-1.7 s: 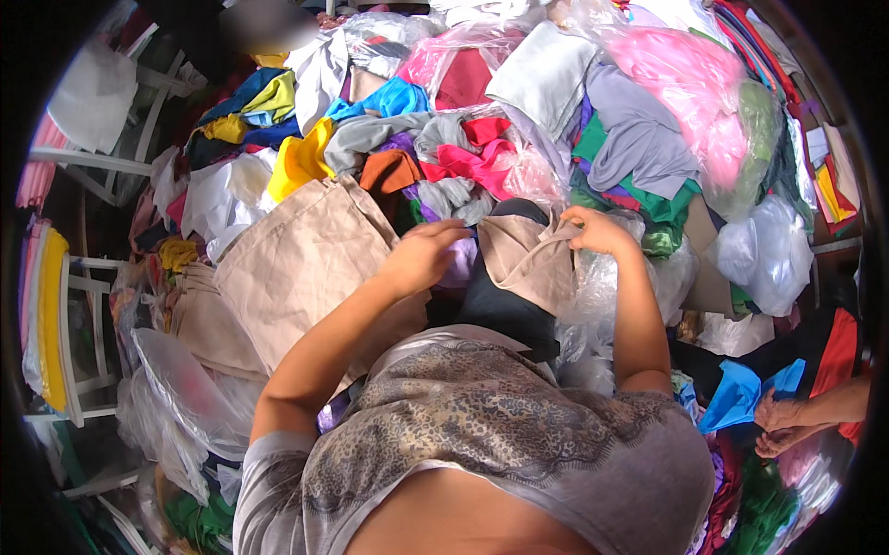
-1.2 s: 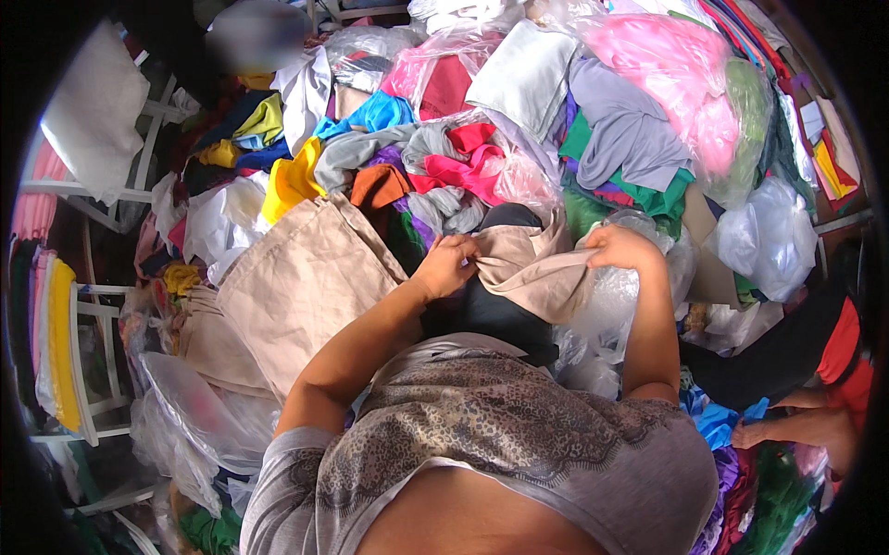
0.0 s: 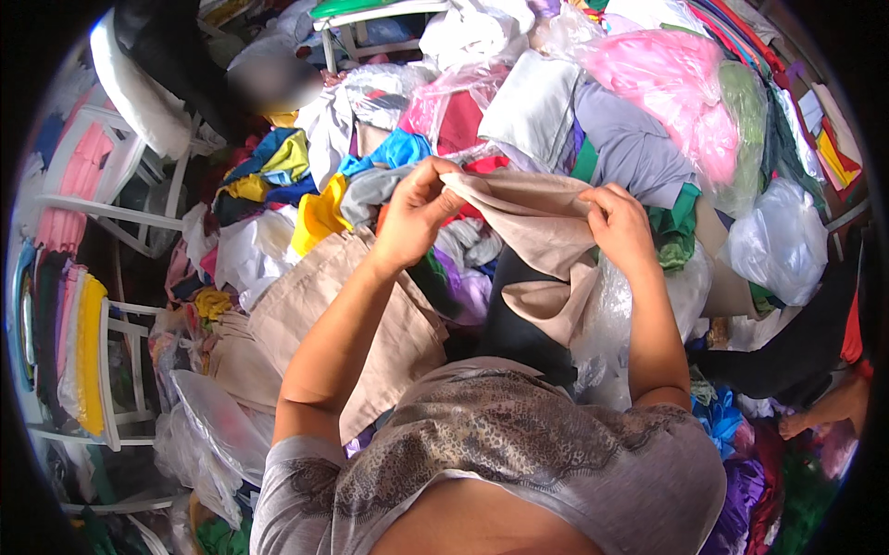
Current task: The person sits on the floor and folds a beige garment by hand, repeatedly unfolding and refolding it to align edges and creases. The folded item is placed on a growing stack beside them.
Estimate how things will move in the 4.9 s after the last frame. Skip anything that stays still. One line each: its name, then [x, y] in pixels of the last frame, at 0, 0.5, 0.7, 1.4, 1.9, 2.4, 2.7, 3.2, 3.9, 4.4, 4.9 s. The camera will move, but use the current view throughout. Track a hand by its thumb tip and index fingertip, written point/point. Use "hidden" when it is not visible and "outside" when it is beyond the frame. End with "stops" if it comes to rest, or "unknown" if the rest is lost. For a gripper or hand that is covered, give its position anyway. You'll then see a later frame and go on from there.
beige cloth square: [531, 219] [450, 161] [405, 182] [260, 392] [322, 351] [271, 426] [271, 426] [271, 426] [271, 426] hidden hidden
beige cloth square: hidden hidden hidden hidden [256, 383] [230, 343] [260, 318] [273, 306] [284, 327] [343, 323] [343, 323]
left hand: [462, 191]/[461, 181] [346, 144]/[351, 129] [268, 169]/[284, 150] [164, 397]/[165, 390] [185, 348]/[182, 336] [151, 343]/[150, 304] [150, 328]/[138, 256] [167, 307]/[150, 240] [153, 411]/[123, 374] [258, 309]/[238, 290] [376, 344]/[357, 314]
right hand: [594, 210]/[585, 198] [565, 125]/[553, 109] [534, 116]/[513, 102] [369, 225]/[349, 236] [327, 241]/[316, 235] [267, 325]/[240, 293] [280, 301]/[269, 288] [300, 285]/[300, 274] [355, 246]/[354, 234] [368, 209]/[363, 190] [523, 293]/[514, 282]

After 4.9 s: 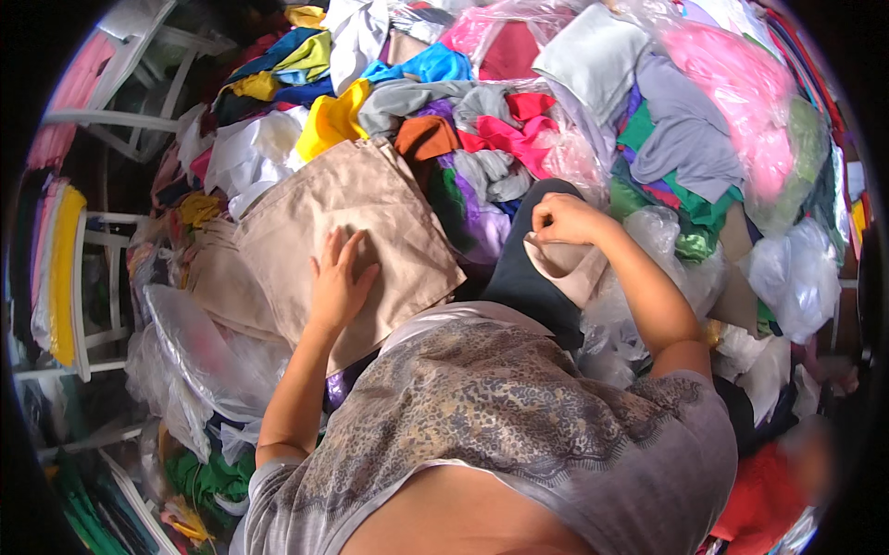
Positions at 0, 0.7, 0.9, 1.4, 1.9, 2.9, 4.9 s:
stack of beige cloths: [350, 257] [350, 257] [350, 257] [350, 257] [350, 257] [350, 257] [263, 161]
beige cloth square: [567, 266] [354, 308] [246, 311] hidden [44, 304] [304, 256] hidden
left hand: [376, 268]/[359, 232] [460, 147]/[459, 128] [482, 168]/[473, 118] [285, 154]/[278, 142] [167, 155]/[165, 136] [299, 314]/[291, 307] [172, 254]/[181, 229]
right hand: [545, 242]/[537, 228] [484, 104]/[467, 92] [457, 103]/[446, 98] [404, 62]/[424, 47] [337, 30]/[351, 18] [427, 275]/[424, 264] [457, 113]/[422, 95]

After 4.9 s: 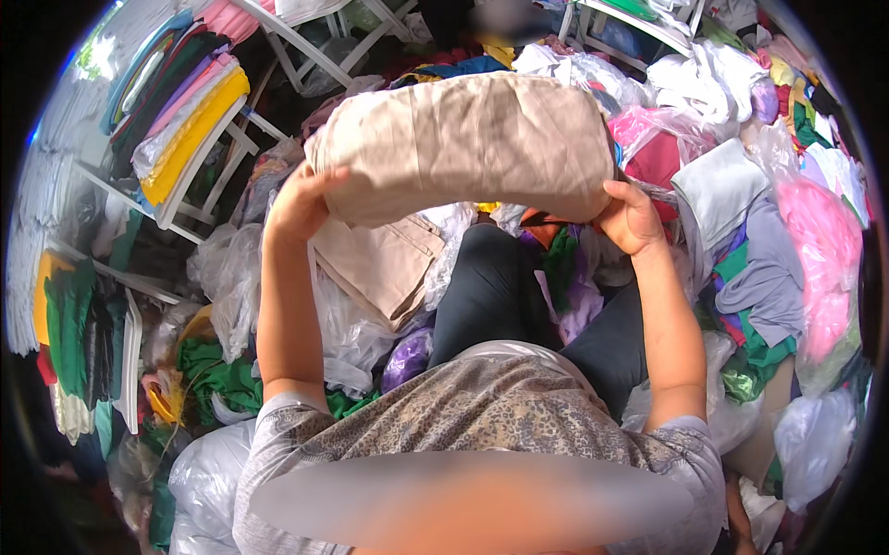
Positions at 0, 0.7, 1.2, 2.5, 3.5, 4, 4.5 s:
stack of beige cloths: [465, 146] [481, 281] [492, 290] [492, 290] [492, 290] [492, 290] [468, 283]
beige cloth square: hidden [552, 221] [607, 215] [470, 283] [477, 310] [473, 269] [470, 277]
left hand: [341, 170]/[354, 157] [408, 291]/[395, 276] [539, 241]/[535, 167] [395, 337]/[400, 336] [384, 317]/[386, 310] [404, 294]/[406, 275] [401, 323]/[397, 327]
right hand: [609, 187]/[588, 162] [575, 268]/[578, 276] [630, 215]/[627, 198] [538, 360]/[525, 349] [575, 305]/[572, 300] [545, 277]/[552, 250] [548, 317]/[547, 297]

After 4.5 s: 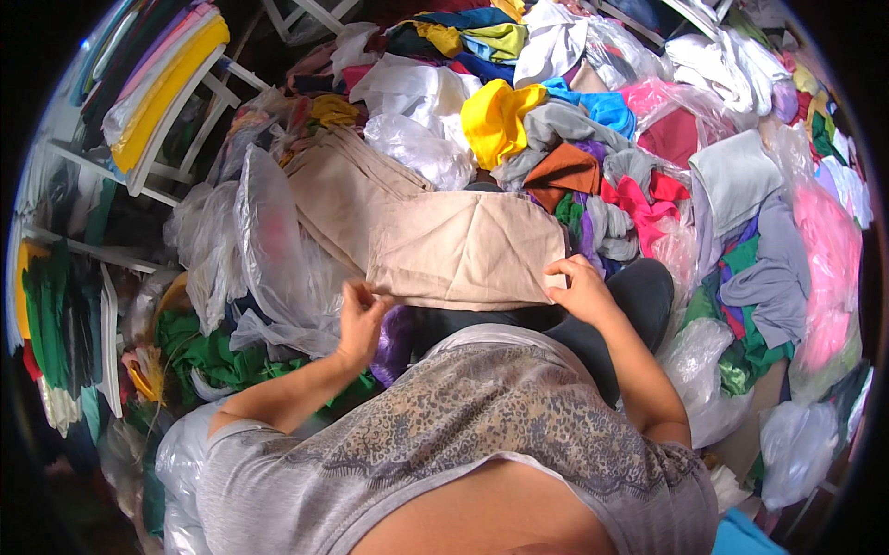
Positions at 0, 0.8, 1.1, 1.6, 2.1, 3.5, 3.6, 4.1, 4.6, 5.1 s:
stack of beige cloths: [467, 257] [411, 177] [345, 160] [367, 193] [374, 193] hidden hidden hidden hidden hidden
pile of folded beige cloths: [340, 191] [340, 191] [340, 191] [340, 191] [340, 191] [415, 95] [435, 81] [460, 237] [477, 245] [476, 253]
left hand: [389, 294]/[384, 299] [376, 160]/[375, 144] [301, 146]/[295, 138] [332, 208]/[324, 226] [337, 203]/[336, 209] [409, 83]/[422, 79] [426, 69]/[432, 63] [407, 255]/[416, 250] [473, 284]/[461, 250] [505, 285]/[506, 230]
right hand: [548, 293]/[548, 271] [538, 242]/[527, 221] [407, 237]/[389, 222] [418, 287]/[407, 275] [666, 477]/[628, 496] [489, 154]/[490, 100] [531, 145]/[528, 90] [532, 299]/[519, 285] [542, 297]/[531, 290] [568, 173]/[568, 162]

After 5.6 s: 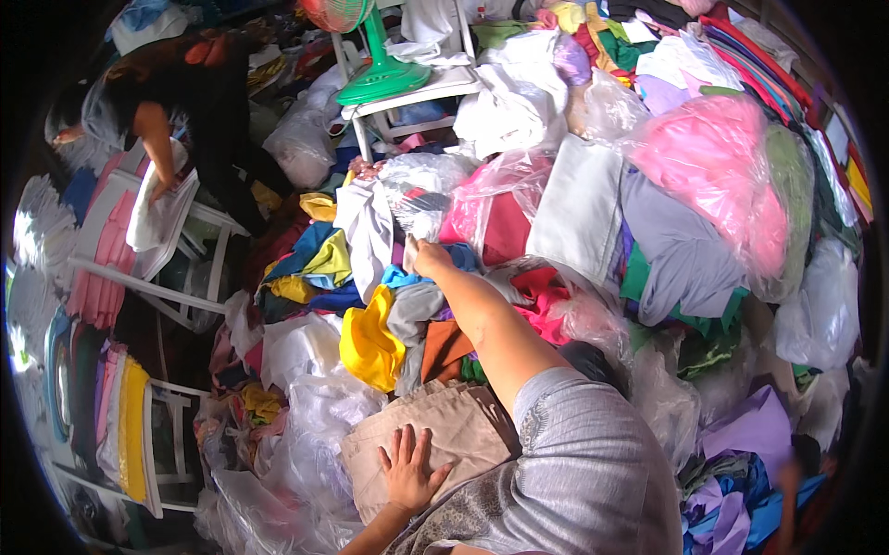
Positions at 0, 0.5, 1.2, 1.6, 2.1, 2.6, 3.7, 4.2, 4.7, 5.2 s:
beige cloth square: [411, 253] [441, 194] [459, 371] [438, 433] [410, 429] [365, 381] [430, 444] [433, 445] [361, 412] [411, 451]
left hand: [452, 467]/[424, 431] [451, 462]/[427, 427] [390, 390]/[399, 392] [368, 446]/[363, 436] [361, 444]/[359, 442] [276, 393]/[272, 368] [364, 477]/[366, 469] [351, 467]/[351, 454] [290, 471]/[287, 461] [346, 486]/[347, 481]
right hand: [417, 257]/[420, 244] [475, 167]/[469, 172] [503, 332]/[467, 327] [475, 389]/[459, 364] [446, 387]/[440, 382] [429, 302]/[412, 298] [474, 388]/[478, 374] [488, 371]/[479, 356] [485, 366]/[474, 359] [506, 418]/[498, 414]

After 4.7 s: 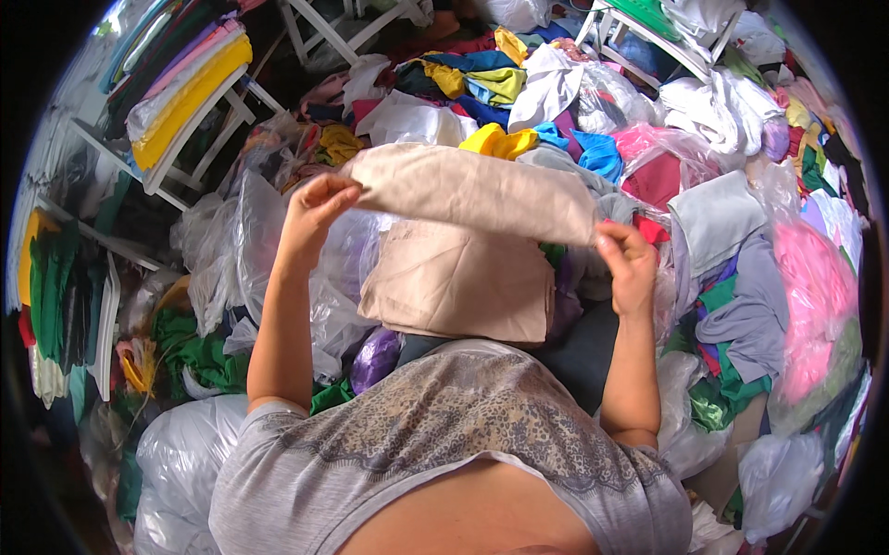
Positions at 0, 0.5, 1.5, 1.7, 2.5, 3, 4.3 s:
beige cloth square: [472, 191] [459, 269] stops
large clear plastic bag: [299, 264] [299, 264] [326, 260] [365, 231] [342, 158] [231, 139] [300, 169]
left hand: [355, 195]/[358, 186] [372, 258]/[375, 254] [315, 264]/[309, 258] [389, 264]/[391, 263] [339, 144]/[333, 139] [240, 129]/[227, 120] [249, 269]/[256, 274]
right hand: [602, 240]/[599, 228] [561, 304]/[556, 296] [544, 315]/[543, 306] [540, 317]/[538, 308] [512, 315]/[505, 280] [504, 316]/[498, 284] [513, 322]/[506, 292]

